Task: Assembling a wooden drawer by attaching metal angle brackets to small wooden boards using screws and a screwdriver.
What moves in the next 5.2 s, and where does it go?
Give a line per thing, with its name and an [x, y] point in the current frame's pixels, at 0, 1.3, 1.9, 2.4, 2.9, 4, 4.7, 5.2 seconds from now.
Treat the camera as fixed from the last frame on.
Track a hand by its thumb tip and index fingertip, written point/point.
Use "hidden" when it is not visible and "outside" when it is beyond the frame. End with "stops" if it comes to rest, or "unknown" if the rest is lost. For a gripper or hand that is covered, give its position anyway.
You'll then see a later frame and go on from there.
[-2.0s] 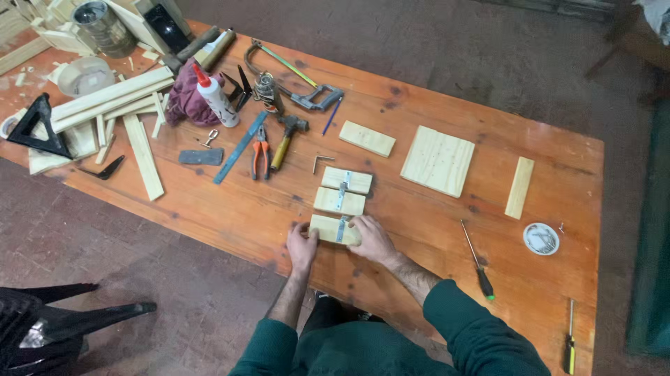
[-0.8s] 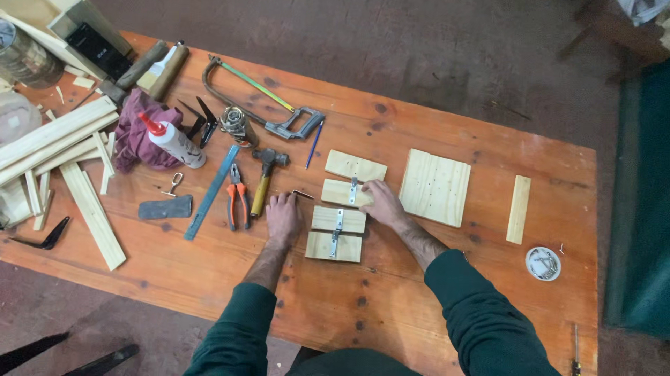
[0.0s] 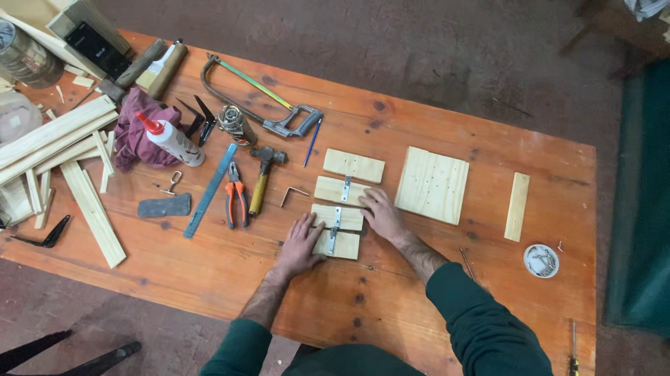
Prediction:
small pre-drilled wooden board: [354, 165] [351, 165] [397, 201] [413, 280] [436, 295] [432, 294] [436, 300] [436, 300]
metal angle bracket: [292, 192] [304, 194] [316, 207] [399, 276] [428, 282] [426, 285] stops
left hand: [326, 259]/[324, 222] [303, 197]/[303, 191] [312, 199]/[313, 190] [402, 270]/[407, 259] [431, 274]/[432, 266] [424, 278]/[428, 267] [498, 286]/[511, 284] [524, 268]/[519, 269]
right hand: [361, 210]/[358, 199] [366, 182]/[366, 156] [414, 223]/[422, 188] [431, 301]/[438, 263] [445, 310]/[446, 287] [440, 317]/[436, 298] [507, 295]/[508, 287] [542, 282]/[543, 276]

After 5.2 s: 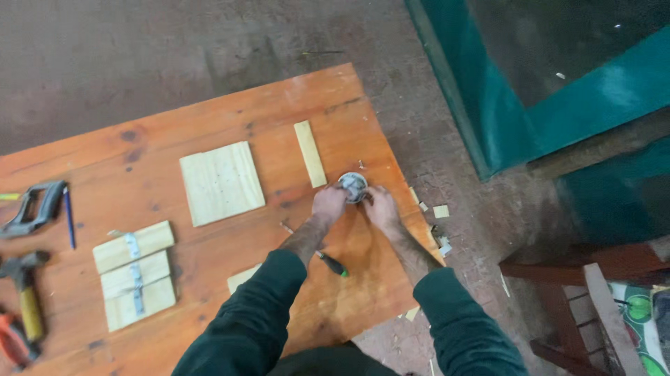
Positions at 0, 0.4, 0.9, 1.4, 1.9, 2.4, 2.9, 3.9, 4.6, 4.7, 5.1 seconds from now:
small metal screw: hidden hidden hidden [317, 212] [289, 253] [269, 271] [268, 273] [282, 251] [267, 267] stops
left hand: [346, 196]/[346, 198] [347, 201]/[348, 198] [339, 198]/[339, 185] [318, 216]/[318, 208] [290, 258]/[288, 253] [271, 278]/[267, 268] [268, 276]/[265, 268] [255, 283]/[254, 277] [269, 277]/[268, 270] stops
right hand: [363, 199]/[362, 193] [361, 194]/[359, 188] [349, 197]/[350, 193] [335, 205]/[340, 186] [290, 251]/[296, 217] [275, 270]/[276, 237] [273, 276]/[272, 244] [287, 253]/[281, 244] [270, 271]/[265, 265] stops

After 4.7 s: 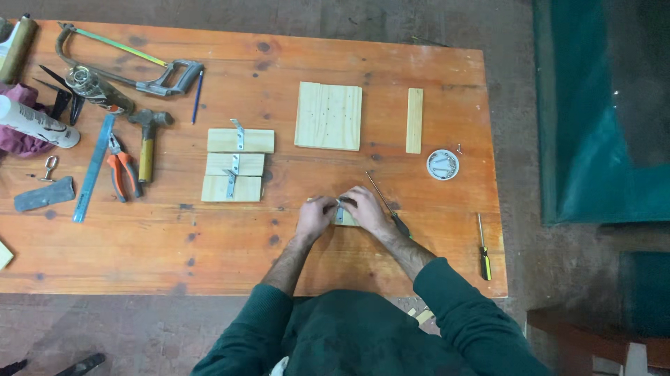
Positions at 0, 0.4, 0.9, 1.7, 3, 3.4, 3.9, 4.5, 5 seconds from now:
metal angle bracket: [339, 212] [340, 213] [341, 209] [341, 209] [344, 203] stops
black and green screwdriver: [390, 210] [390, 210] [388, 200] [414, 211] [316, 234] [315, 237] [315, 240] [315, 244] hidden
right hand: [341, 204]/[339, 197] [340, 204]/[339, 198] [377, 197]/[374, 189] [411, 201]/[414, 196] [355, 198]/[355, 196] [348, 193]/[345, 192] [343, 200]/[341, 194] [355, 190]/[357, 184] [352, 189]/[350, 188]

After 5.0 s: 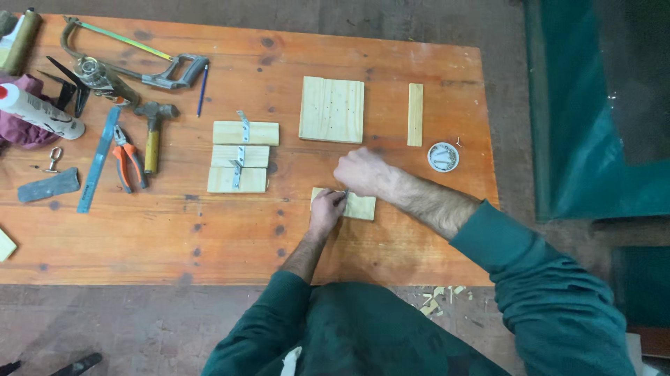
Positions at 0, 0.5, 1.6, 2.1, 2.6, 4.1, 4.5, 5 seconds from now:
left hand: [347, 201]/[346, 195] [347, 201]/[347, 194] [347, 200]/[347, 194] [347, 200]/[347, 193] [348, 200]/[348, 193] [337, 197]/[333, 184] [341, 207]/[340, 186] [341, 206]/[344, 185]

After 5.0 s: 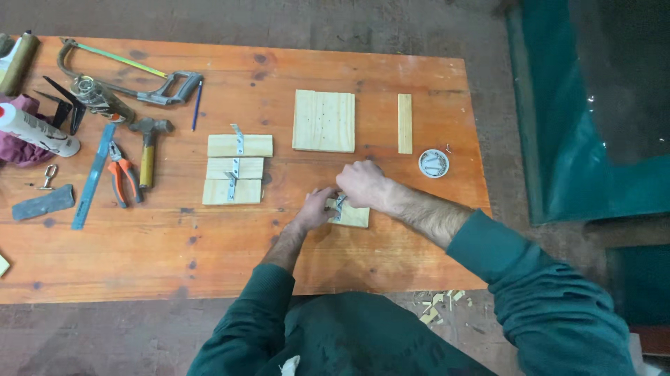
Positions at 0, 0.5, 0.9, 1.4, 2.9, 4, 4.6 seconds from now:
right hand: [351, 193]/[353, 190] [351, 190]/[348, 189] [343, 188]/[343, 188] [328, 189]/[342, 180] [349, 181]/[348, 181] [347, 179]/[349, 174] [349, 183]/[347, 182]

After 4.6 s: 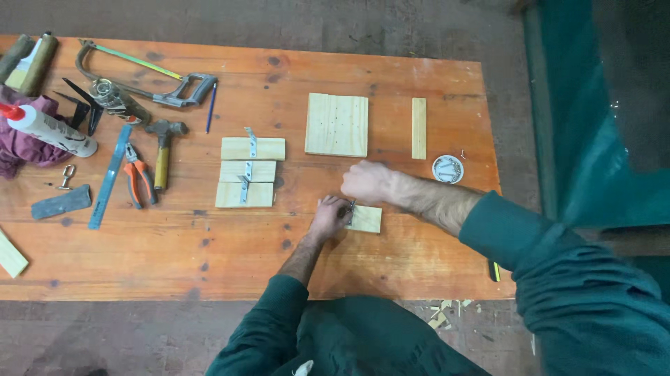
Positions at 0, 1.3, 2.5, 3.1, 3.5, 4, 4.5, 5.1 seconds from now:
right hand: [361, 193]/[359, 192] [363, 195]/[362, 196] [346, 191]/[352, 185] [353, 192]/[351, 189] [355, 187]/[355, 183] [358, 189]/[361, 185] [353, 193]/[356, 186] [361, 197]/[357, 196]

